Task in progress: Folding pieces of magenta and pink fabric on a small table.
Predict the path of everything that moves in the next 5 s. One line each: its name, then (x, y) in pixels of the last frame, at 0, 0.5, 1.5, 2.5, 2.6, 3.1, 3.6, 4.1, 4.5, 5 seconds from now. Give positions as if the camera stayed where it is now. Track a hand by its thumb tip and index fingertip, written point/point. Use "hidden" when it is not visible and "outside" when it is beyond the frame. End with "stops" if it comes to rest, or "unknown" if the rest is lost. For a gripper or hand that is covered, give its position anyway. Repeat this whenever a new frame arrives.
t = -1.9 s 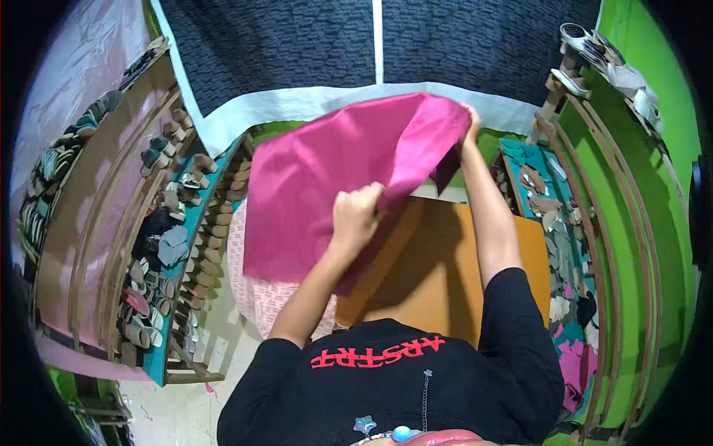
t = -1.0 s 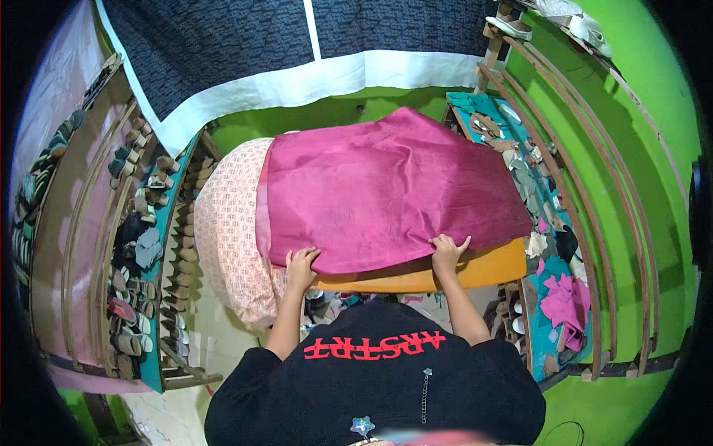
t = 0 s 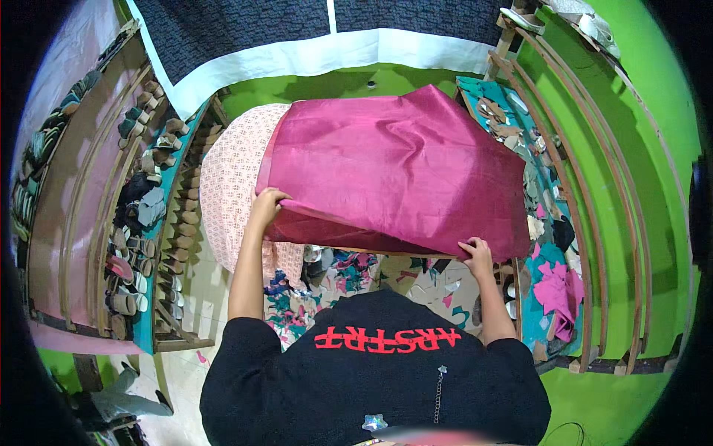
magenta satin fabric: (392, 175) (389, 168) (377, 167) (384, 175) (387, 175) (402, 178) (416, 178) (412, 175) (404, 177) (415, 181)
left hand: (282, 205)/(289, 199) (298, 198)/(304, 187) (258, 228)/(264, 214) (261, 220)/(256, 223) (260, 214)/(250, 215) (437, 246)/(444, 220) (459, 218)/(457, 216) (455, 204)/(451, 204) (462, 152)/(467, 146) (449, 247)/(461, 236)
right hand: (464, 261)/(462, 245) (495, 224)/(498, 223) (479, 234)/(475, 227) (484, 249)/(491, 251) (481, 251)/(490, 255) (462, 250)/(491, 242) (476, 240)/(487, 228) (451, 236)/(460, 240) (466, 225)/(466, 226) (483, 229)/(487, 225)

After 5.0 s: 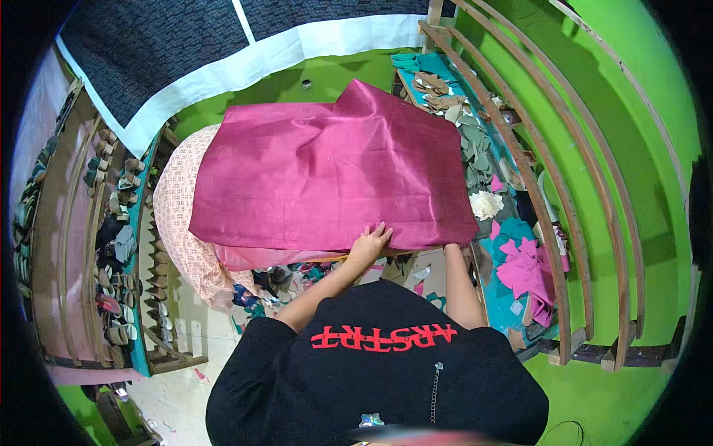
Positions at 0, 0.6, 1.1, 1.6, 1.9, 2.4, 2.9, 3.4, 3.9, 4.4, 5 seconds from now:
magenta satin fabric: (334, 178) (329, 181) (317, 181) (304, 183) (308, 182) (300, 185) (297, 183) (291, 184) (299, 199) (312, 193) (331, 182)
left hand: (377, 243)/(390, 229) (291, 227)/(277, 219) (227, 238)/(225, 251) (229, 244)/(219, 247) (256, 260)/(254, 261) (239, 257)/(238, 253) (250, 247)/(254, 247) (230, 247)/(224, 243) (286, 230)/(266, 202) (324, 257)/(310, 220) (322, 129)/(316, 117)
right hand: (422, 215)/(430, 209) (426, 218)/(438, 213) (420, 227)/(437, 223) (310, 253)/(315, 235) (279, 257)/(270, 236) (289, 250)/(280, 242) (285, 260)/(275, 248) (343, 245)/(336, 234) (330, 292)/(329, 284) (347, 196)/(354, 169) (347, 168)/(353, 152)

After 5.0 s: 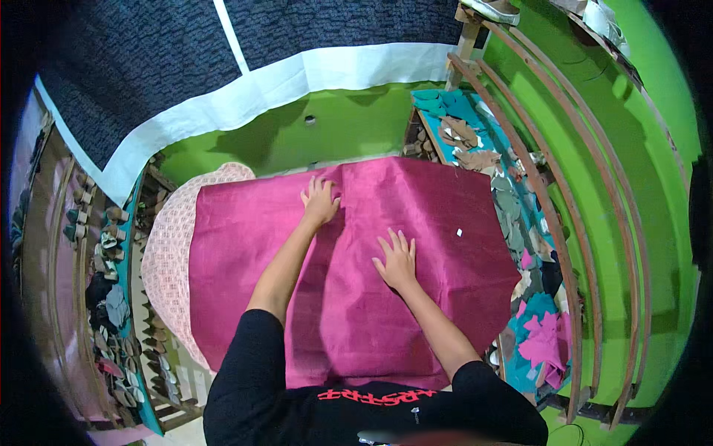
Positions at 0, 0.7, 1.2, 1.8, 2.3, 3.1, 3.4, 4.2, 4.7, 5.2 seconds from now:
magenta satin fabric: (354, 273) (349, 267) (330, 329) (351, 335) (357, 324) (345, 303) (347, 311) (354, 280) (325, 148) (324, 141)
left hand: (339, 201)/(330, 183) (348, 192)/(341, 184) (323, 280)/(310, 287) (297, 284)/(288, 284) (259, 272)/(251, 264) (225, 234)/(223, 236) (236, 264)/(237, 265) (286, 247)/(279, 227) (222, 77)/(222, 62) (224, 189)/(229, 170)
right hand: (375, 260)/(381, 238) (381, 242)/(396, 221) (370, 228)/(370, 222) (439, 229)/(451, 205) (462, 273)/(472, 239) (498, 197)/(494, 182) (493, 227)/(488, 212) (430, 213)/(437, 204) (441, 34)/outside (461, 216)/(457, 183)

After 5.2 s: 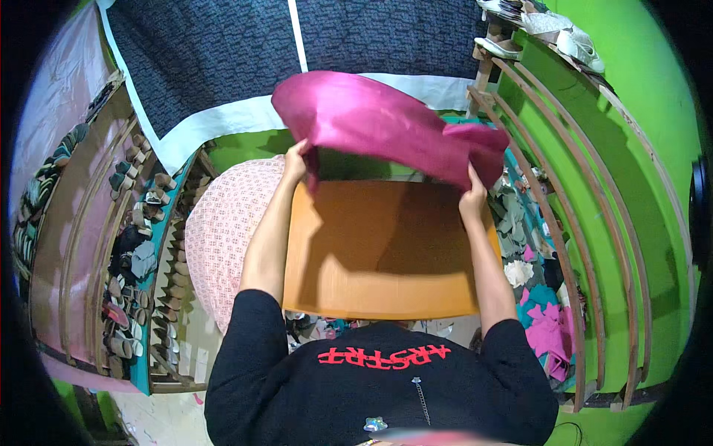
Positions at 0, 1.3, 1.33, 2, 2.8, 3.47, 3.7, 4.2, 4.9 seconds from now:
magenta satin fabric: (388, 125) (367, 238) (368, 237) (370, 226) (368, 233) (365, 255) (364, 252) (366, 240) (367, 238)
left hand: (307, 149)/(313, 137) (288, 223)/(284, 216) (291, 225)/(287, 218) (352, 222)/(349, 199) (341, 285)/(356, 277) (320, 271)/(318, 254) (319, 258)/(316, 249) (322, 205)/(316, 199) (329, 206)/(323, 183)
right hand: (473, 188)/(470, 162) (467, 266)/(474, 249) (458, 267)/(467, 250) (404, 229)/(408, 217) (401, 270)/(408, 258) (396, 274)/(405, 266) (403, 273)/(410, 256) (416, 216)/(418, 208) (408, 199)/(412, 186)

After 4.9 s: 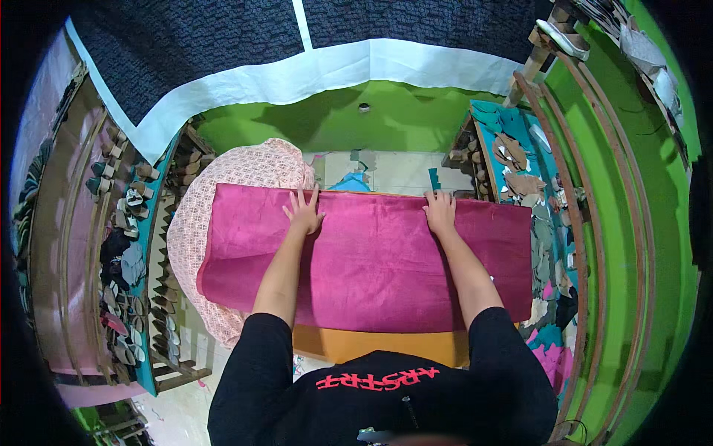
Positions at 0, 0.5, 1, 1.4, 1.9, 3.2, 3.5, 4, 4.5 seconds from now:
magenta satin fabric: (370, 260) (365, 259) (358, 258) (350, 259) (345, 271) (330, 280) (328, 280) (365, 256) (419, 146)
left hand: (325, 217)/(317, 187) (313, 265)/(296, 245) (258, 277)/(236, 271) (254, 282)/(247, 284) (277, 294)/(280, 285) (339, 345)/(329, 333) (341, 351)/(340, 336) (306, 271)/(322, 259) (286, 56)/(276, 51)
right hand: (423, 212)/(429, 196) (411, 251)/(422, 228) (439, 286)/(454, 273) (395, 321)/(412, 296) (383, 328)/(397, 303) (390, 256)/(399, 219) (387, 247)/(384, 235) (413, 192)/(418, 184) (537, 91)/(549, 89)

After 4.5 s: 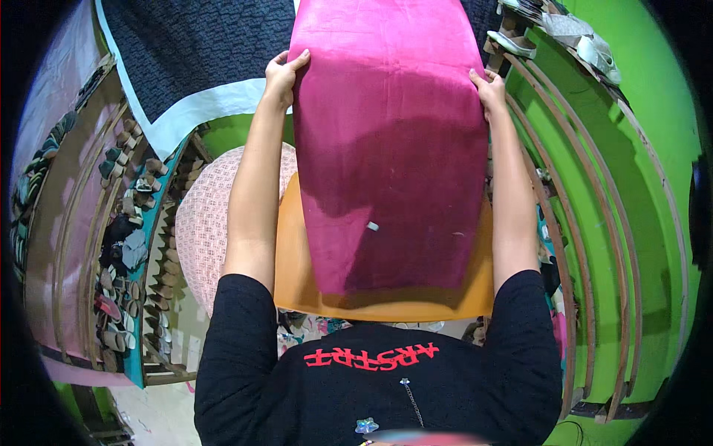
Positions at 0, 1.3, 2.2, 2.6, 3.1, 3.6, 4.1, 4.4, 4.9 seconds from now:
magenta satin fabric: (390, 111) (427, 93) (384, 233) (379, 238) (383, 245) stops
left hand: (309, 53)/(300, 52) (338, 8)/outside (320, 268)/(314, 266) (320, 276)/(312, 266) (315, 272)/(310, 274) (346, 248)/(343, 226) (351, 237)/(349, 221) (358, 208)/(353, 189) (317, 243)/(337, 231)
right hand: (468, 70)/(482, 71) (523, 68)/(535, 61) (448, 271)/(440, 271) (438, 276)/(432, 280) (439, 300)/(441, 304) (405, 255)/(423, 238) (412, 248)/(431, 238) (419, 212)/(434, 193) (446, 237)/(444, 233)

